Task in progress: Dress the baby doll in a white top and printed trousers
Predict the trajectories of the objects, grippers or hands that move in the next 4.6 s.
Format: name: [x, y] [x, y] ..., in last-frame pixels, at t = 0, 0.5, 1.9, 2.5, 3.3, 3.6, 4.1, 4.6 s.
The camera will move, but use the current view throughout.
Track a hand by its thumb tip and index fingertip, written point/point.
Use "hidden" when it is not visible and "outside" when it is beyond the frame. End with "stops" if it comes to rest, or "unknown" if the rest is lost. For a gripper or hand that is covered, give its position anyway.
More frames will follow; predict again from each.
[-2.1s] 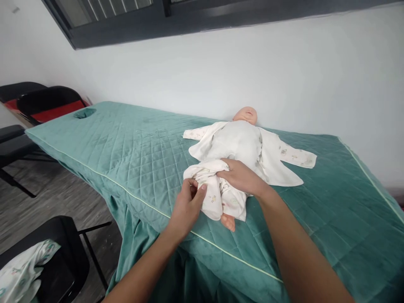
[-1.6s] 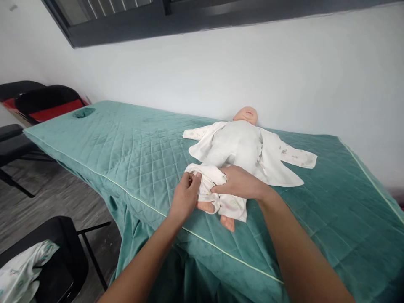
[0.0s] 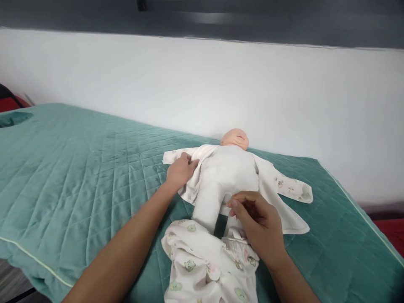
printed baby trousers: [210, 264] [210, 264] [207, 280] [209, 272] [211, 256] [214, 252] [213, 254] [212, 246]
white baby top: [268, 186] [267, 185] [269, 175] stops
left hand: [197, 160]/[191, 163] [180, 155]/[177, 161] [210, 240]/[212, 234] [205, 246]/[194, 236] [201, 202]/[191, 202] [199, 202]/[191, 199] [203, 210]/[202, 204] [210, 185]/[207, 187]
right hand: [234, 200]/[232, 203] [235, 201]/[233, 202] [227, 262]/[236, 246] [227, 222]/[229, 217] [237, 220]/[252, 234] [261, 216]/[270, 230] [238, 204]/[246, 217] [242, 201]/[248, 210]

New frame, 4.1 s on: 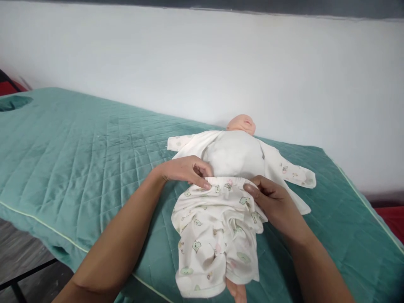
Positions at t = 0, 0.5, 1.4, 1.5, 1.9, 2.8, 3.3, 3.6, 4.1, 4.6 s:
printed baby trousers: [218, 231] [218, 224] [226, 217] [226, 216] [225, 221] [227, 213] [233, 213] [233, 217] stops
left hand: [211, 189]/[209, 185] [218, 166]/[214, 169] [212, 155]/[205, 160] [212, 155]/[205, 161] [207, 170]/[207, 165] [207, 170]/[209, 170] [212, 165]/[213, 165] [209, 172]/[214, 166] [214, 172]/[215, 165] [211, 168]/[212, 168]
right hand: [246, 184]/[253, 197] [250, 181]/[255, 191] [267, 172]/[272, 167] unknown

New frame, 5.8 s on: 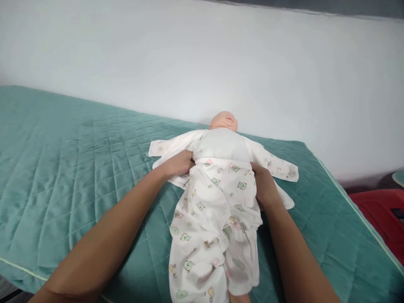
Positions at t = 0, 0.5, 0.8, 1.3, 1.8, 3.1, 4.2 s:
left hand: [192, 170]/[190, 170] [190, 150]/[195, 150] [207, 161]/[206, 161] [214, 174]/[204, 170] [209, 145]/[198, 149] [194, 167]/[196, 162] [192, 161]/[197, 161]
right hand: [243, 173]/[237, 169] [249, 171]/[246, 166] [255, 159]/[255, 161] [234, 177]/[242, 173] [236, 152]/[241, 159] [247, 166]/[245, 164] [239, 167]/[235, 164]

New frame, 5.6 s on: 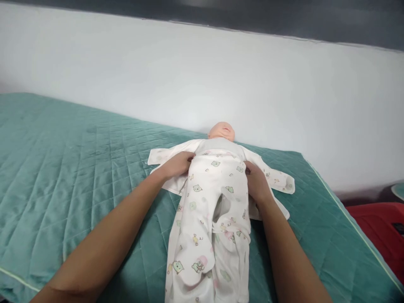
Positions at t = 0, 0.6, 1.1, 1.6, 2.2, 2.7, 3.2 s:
printed baby trousers: [212, 220] [210, 223] [210, 225] [211, 219] [214, 211] [214, 206] [213, 206]
left hand: [193, 165]/[198, 166] [206, 154]/[207, 157] [211, 162]/[204, 164] [210, 151]/[203, 155] [211, 143]/[205, 145] [208, 141]/[205, 143] [210, 142]/[215, 142]
right hand: [239, 172]/[235, 169] [239, 159]/[238, 158] [230, 165]/[234, 163] [228, 157]/[232, 163] [229, 148]/[234, 153] [233, 146]/[237, 154] [234, 150]/[226, 147]

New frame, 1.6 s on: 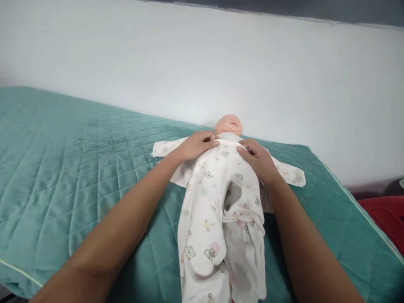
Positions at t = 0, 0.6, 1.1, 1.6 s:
printed baby trousers: [222, 212] [222, 204] [222, 200] [220, 200]
left hand: [219, 142]/[211, 147] [218, 136]/[212, 138] [215, 133]/[211, 136] [217, 135]/[222, 135]
right hand: [237, 148]/[241, 155] [238, 140]/[243, 146] [241, 139]/[245, 147] [242, 142]/[234, 139]

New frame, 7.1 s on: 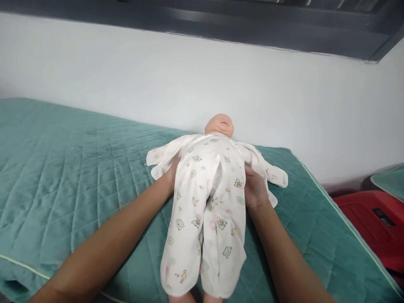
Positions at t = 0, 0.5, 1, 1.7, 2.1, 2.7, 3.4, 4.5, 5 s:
printed baby trousers: [208, 205] [207, 202] [210, 198] [207, 207] [207, 215] [207, 210] [208, 221] [205, 204] [206, 217]
baby doll: [213, 157] [213, 161] [213, 162] [211, 169] stops

